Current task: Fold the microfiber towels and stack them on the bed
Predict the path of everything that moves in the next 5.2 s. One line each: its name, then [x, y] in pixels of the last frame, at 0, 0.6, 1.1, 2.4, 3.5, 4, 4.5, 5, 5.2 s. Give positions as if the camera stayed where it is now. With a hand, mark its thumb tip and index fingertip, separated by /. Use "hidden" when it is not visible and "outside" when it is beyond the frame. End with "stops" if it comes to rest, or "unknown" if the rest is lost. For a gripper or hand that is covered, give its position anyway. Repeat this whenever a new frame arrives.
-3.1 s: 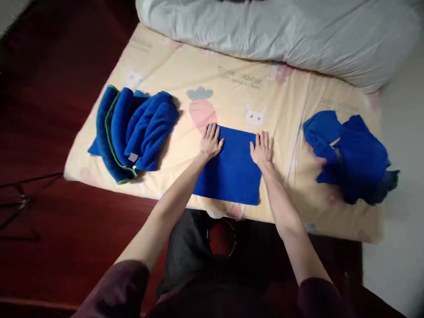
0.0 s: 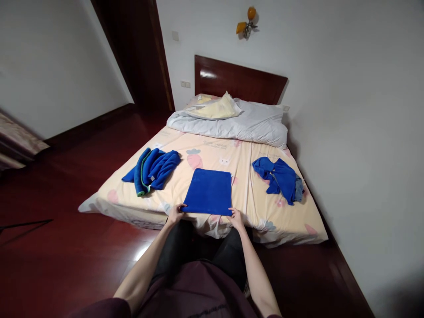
right hand: [227, 216]/[227, 209] [230, 210]/[227, 207] [230, 208]/[231, 211] [230, 206]/[231, 211] [230, 213]/[223, 208] [231, 207]/[229, 204] [231, 210]/[232, 214] stops

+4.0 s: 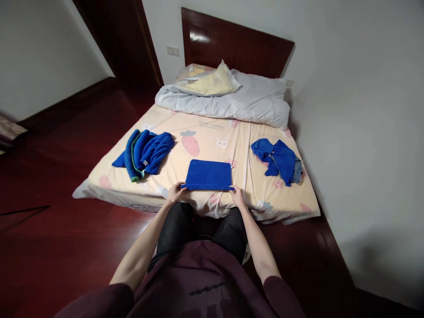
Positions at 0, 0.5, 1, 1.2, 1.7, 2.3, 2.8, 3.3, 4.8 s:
blue microfiber towel: [209, 176] [209, 183] [209, 183] [209, 183] [209, 183] [209, 184] [210, 182] [210, 181] [210, 188]
left hand: [187, 187]/[186, 185] [186, 188]/[185, 189] [185, 189]/[184, 191] [185, 189]/[183, 191] [186, 189]/[184, 190] [190, 195]/[193, 192] [185, 197]/[193, 188] [187, 190]/[189, 186] [187, 189]/[186, 188]
right hand: [230, 190]/[228, 187] [229, 193]/[231, 196] [230, 191]/[232, 197] [229, 191]/[232, 198] [229, 191]/[231, 197] [229, 197]/[225, 194] [230, 199]/[225, 191] [231, 195]/[229, 191] [231, 191]/[232, 198]

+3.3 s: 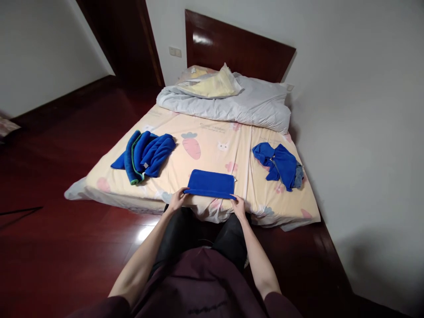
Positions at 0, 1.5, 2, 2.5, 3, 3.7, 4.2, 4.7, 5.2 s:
blue microfiber towel: [211, 185] [211, 192] [211, 192] [211, 190] [210, 191] stops

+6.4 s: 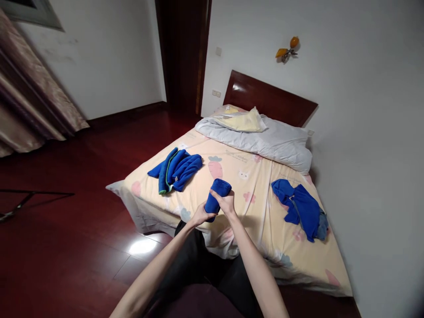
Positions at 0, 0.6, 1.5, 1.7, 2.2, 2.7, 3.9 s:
blue microfiber towel: [217, 197] [198, 176] [195, 177] [195, 177] [195, 177] [192, 176] [192, 173]
left hand: [217, 213]/[214, 204] [197, 193]/[195, 185] [195, 195]/[192, 187] [195, 196]/[192, 186] [194, 196]/[192, 185] [196, 194]/[184, 180] [197, 179]/[199, 177]
right hand: [211, 189]/[214, 192] [189, 170]/[194, 172] [186, 172]/[192, 171] [186, 172]/[193, 171] [185, 171]/[193, 170] [185, 173]/[204, 163] unknown

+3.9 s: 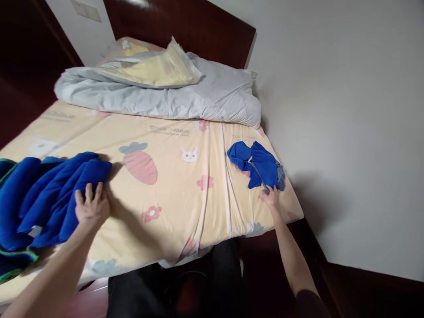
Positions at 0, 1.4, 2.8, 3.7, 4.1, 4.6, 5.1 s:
blue microfiber towel: [264, 166] [231, 211] [204, 269] [139, 233] [151, 237] [155, 238] [178, 240]
left hand: [105, 199]/[112, 190] [225, 282]/[220, 274] [179, 307]/[197, 288] unknown

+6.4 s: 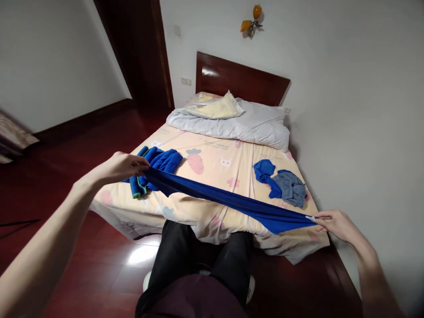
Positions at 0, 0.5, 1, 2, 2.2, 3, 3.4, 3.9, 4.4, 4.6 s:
blue microfiber towel: [225, 199] [222, 208] [226, 170] [222, 196] [222, 197] [221, 191] stops
left hand: [146, 167]/[148, 169] [158, 168]/[158, 170] [160, 155]/[166, 153] [161, 208]/[167, 208] [159, 211]/[166, 210] [201, 201]/[203, 192] [184, 196]/[182, 187] [183, 191]/[182, 185] [180, 174]/[177, 170] [181, 174]/[178, 168]
right hand: [310, 219]/[310, 220] [304, 211]/[303, 210] [294, 184]/[293, 181] [272, 227]/[268, 226] [273, 230]/[269, 228] [219, 203]/[221, 195] [252, 205]/[256, 199] stops

